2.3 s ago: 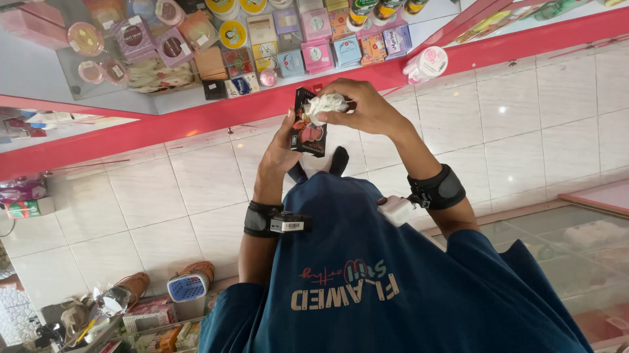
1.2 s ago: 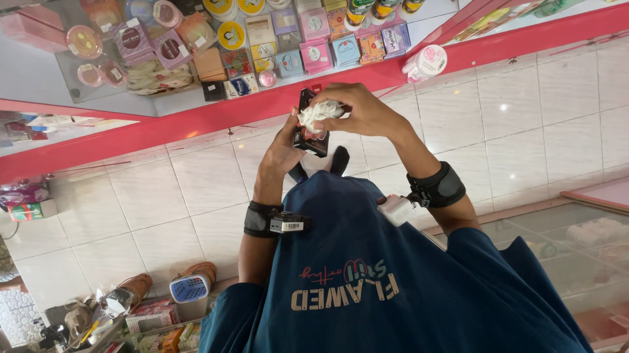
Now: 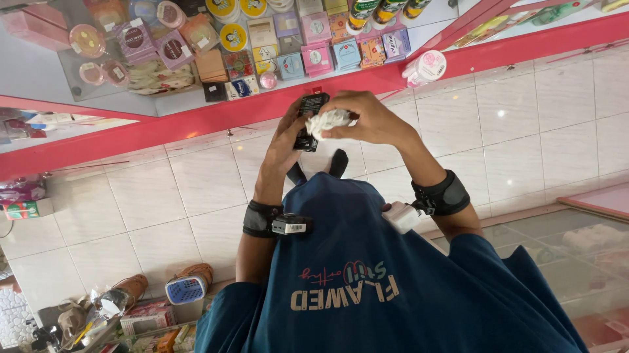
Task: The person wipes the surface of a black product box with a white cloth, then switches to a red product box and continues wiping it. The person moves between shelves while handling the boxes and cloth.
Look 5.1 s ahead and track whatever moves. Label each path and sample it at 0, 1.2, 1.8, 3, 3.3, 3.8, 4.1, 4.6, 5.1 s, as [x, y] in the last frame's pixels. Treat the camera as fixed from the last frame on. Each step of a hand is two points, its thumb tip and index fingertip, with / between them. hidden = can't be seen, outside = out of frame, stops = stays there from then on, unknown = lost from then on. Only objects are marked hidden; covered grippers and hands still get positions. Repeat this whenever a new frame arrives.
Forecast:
crumpled white cloth: [328, 122] [329, 116] [333, 109] [341, 103] [339, 118] [336, 122] [337, 134] [338, 125] [337, 114]
left hand: [306, 116]/[309, 95] [299, 121]/[296, 92] [301, 116]/[298, 90] [306, 116]/[303, 88] [307, 117]/[302, 91] [306, 119]/[300, 90] stops
right hand: [326, 138]/[321, 114] [326, 129]/[315, 107] [339, 108]/[326, 105] [339, 120]/[337, 92] [339, 131]/[329, 109] [336, 133]/[324, 117] [338, 143]/[322, 134] [344, 134]/[326, 125] [343, 127]/[325, 118]

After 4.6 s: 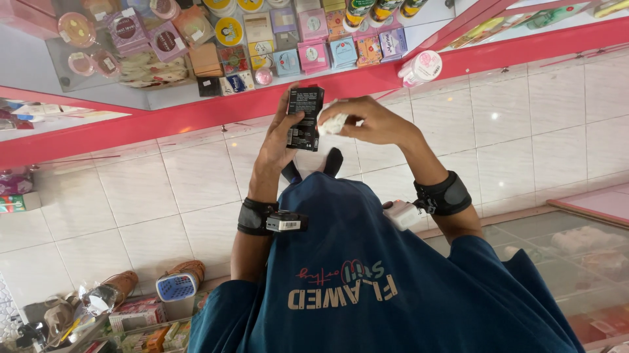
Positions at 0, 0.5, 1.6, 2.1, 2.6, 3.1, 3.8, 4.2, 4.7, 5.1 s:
black cosmetic product box: [305, 119] [302, 123] [306, 128] [320, 136] [321, 136] [322, 139] [314, 133] stops
crumpled white cloth: [333, 124] [332, 112] [333, 104] [325, 109] [346, 94] [326, 118] [333, 123] [329, 142] [325, 126] [336, 125]
left hand: [301, 115]/[297, 84] [299, 119]/[293, 84] [284, 111]/[307, 90] [305, 118]/[316, 101] [301, 119]/[321, 98] [304, 120]/[318, 106] [293, 116]/[311, 101] [287, 114]/[306, 98] stops
right hand: [339, 132]/[321, 123] [339, 126]/[321, 115] [330, 116]/[324, 96] [321, 120]/[312, 101] [341, 107]/[335, 85] [325, 131]/[319, 107] [333, 137]/[328, 115] [337, 152]/[320, 138] [327, 139]/[317, 118] [339, 140]/[327, 117]

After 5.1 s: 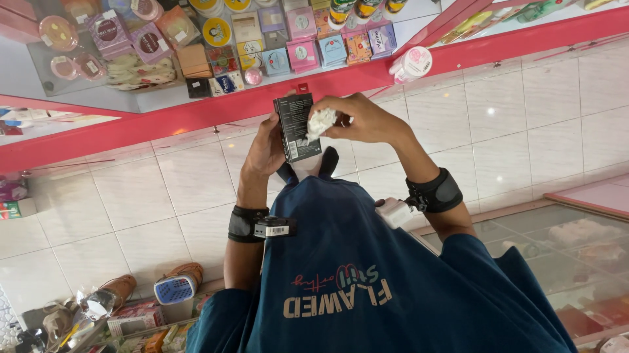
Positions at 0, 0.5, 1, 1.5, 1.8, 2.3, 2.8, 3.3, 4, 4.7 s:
black cosmetic product box: [297, 127] [288, 115] [292, 126] [292, 129] [294, 134] [293, 137] [290, 138] [288, 137] [294, 138] [290, 132]
crumpled white cloth: [321, 123] [307, 134] [319, 127] [319, 136] [322, 142] [314, 141] [305, 138] [311, 134] [314, 138] [311, 139]
left hand: [274, 112]/[294, 93] [264, 104]/[282, 84] [268, 113]/[289, 94] [267, 116]/[289, 96] [268, 122]/[291, 102] [268, 124]/[289, 103] [263, 125]/[283, 104] [263, 124]/[284, 103] [269, 124]/[292, 102] [270, 121]/[286, 105]
right hand: [325, 137]/[312, 114] [312, 149]/[297, 128] [319, 144]/[300, 116] [329, 140]/[307, 141] [320, 155]/[312, 147] [315, 132]/[306, 135] [307, 132]/[299, 131] [300, 144]/[302, 139] [310, 154]/[306, 134] [307, 154]/[305, 132]

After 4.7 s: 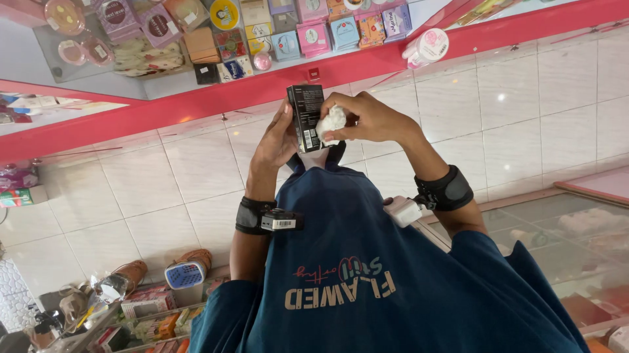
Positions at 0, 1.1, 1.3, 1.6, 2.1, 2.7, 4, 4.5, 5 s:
black cosmetic product box: [308, 118] [310, 113] [304, 112] [319, 127] [321, 117] [327, 134] [326, 133] [324, 137] [317, 137]
crumpled white cloth: [331, 125] [316, 121] [328, 118] [332, 99] [365, 107] [357, 114] [381, 97] [354, 116] [364, 103]
left hand: [287, 106]/[304, 89] [288, 96]/[313, 91] [279, 95]/[309, 88] [297, 106]/[329, 97] [308, 115]/[328, 97] [325, 139]/[341, 117] [315, 138]/[336, 120] [324, 136]/[338, 119] [321, 125]/[338, 107]
right hand: [326, 140]/[324, 117] [308, 137]/[309, 113] [321, 133]/[322, 111] [323, 113]/[326, 87] [355, 120]/[359, 99] [345, 125]/[347, 104] [367, 106]/[372, 88] [342, 127]/[345, 107] [353, 113]/[358, 95]

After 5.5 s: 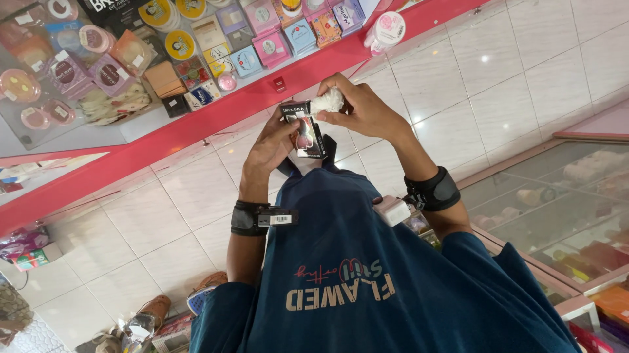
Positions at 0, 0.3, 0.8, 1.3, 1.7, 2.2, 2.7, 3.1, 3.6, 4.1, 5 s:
black cosmetic product box: [304, 129] [300, 125] [306, 134] [303, 133] [303, 131] [300, 129] [290, 114] [308, 114] [321, 115] [343, 120] [369, 107]
crumpled white cloth: [327, 102] [333, 124] [333, 105] [329, 109] [332, 116] [328, 123] [335, 125] [352, 100] [368, 98] [381, 78] [388, 74]
left hand: [297, 123]/[299, 102] [296, 118]/[296, 101] [300, 127]/[305, 109] [297, 123]/[303, 107] [297, 121]/[299, 107] [292, 118]/[294, 106] [278, 110]/[280, 99] [296, 117]/[295, 96] [310, 117]/[311, 95] [338, 134]/[336, 100] [358, 95]/[370, 90]
right hand: [319, 118]/[322, 95] [326, 141]/[325, 120] [324, 119]/[326, 100] [321, 126]/[323, 104] [324, 132]/[324, 111] [322, 139]/[321, 120] [332, 137]/[330, 119] [343, 111]/[347, 93] [359, 107]/[361, 91] [373, 84]/[376, 70] [380, 90]/[381, 66]

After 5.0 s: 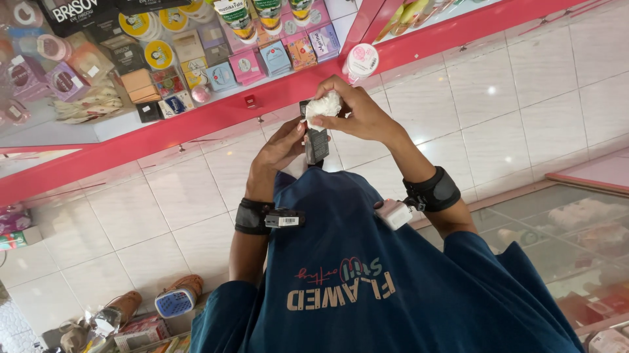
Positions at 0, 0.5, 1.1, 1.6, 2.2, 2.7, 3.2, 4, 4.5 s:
black cosmetic product box: [316, 135] [304, 137] [271, 141] [223, 138] [184, 152] [194, 157] [203, 146] [221, 132] [220, 145]
crumpled white cloth: [323, 108] [319, 107] [284, 120] [240, 144] [207, 158] [188, 162] [201, 140] [228, 138] [231, 126]
left hand: [301, 123]/[321, 119] [285, 130]/[311, 127] [250, 135]/[278, 131] [197, 135]/[230, 125] [155, 146]/[199, 134] [168, 148]/[201, 142] [173, 138]/[206, 129] [196, 125]/[230, 119] [192, 139]/[227, 129]
right hand: [315, 122]/[318, 99] [311, 122]/[314, 99] [278, 137]/[279, 114] [236, 164]/[234, 139] [202, 177]/[201, 156] [183, 181]/[180, 160] [195, 159]/[194, 133] [229, 148]/[208, 136] [221, 142]/[215, 128]

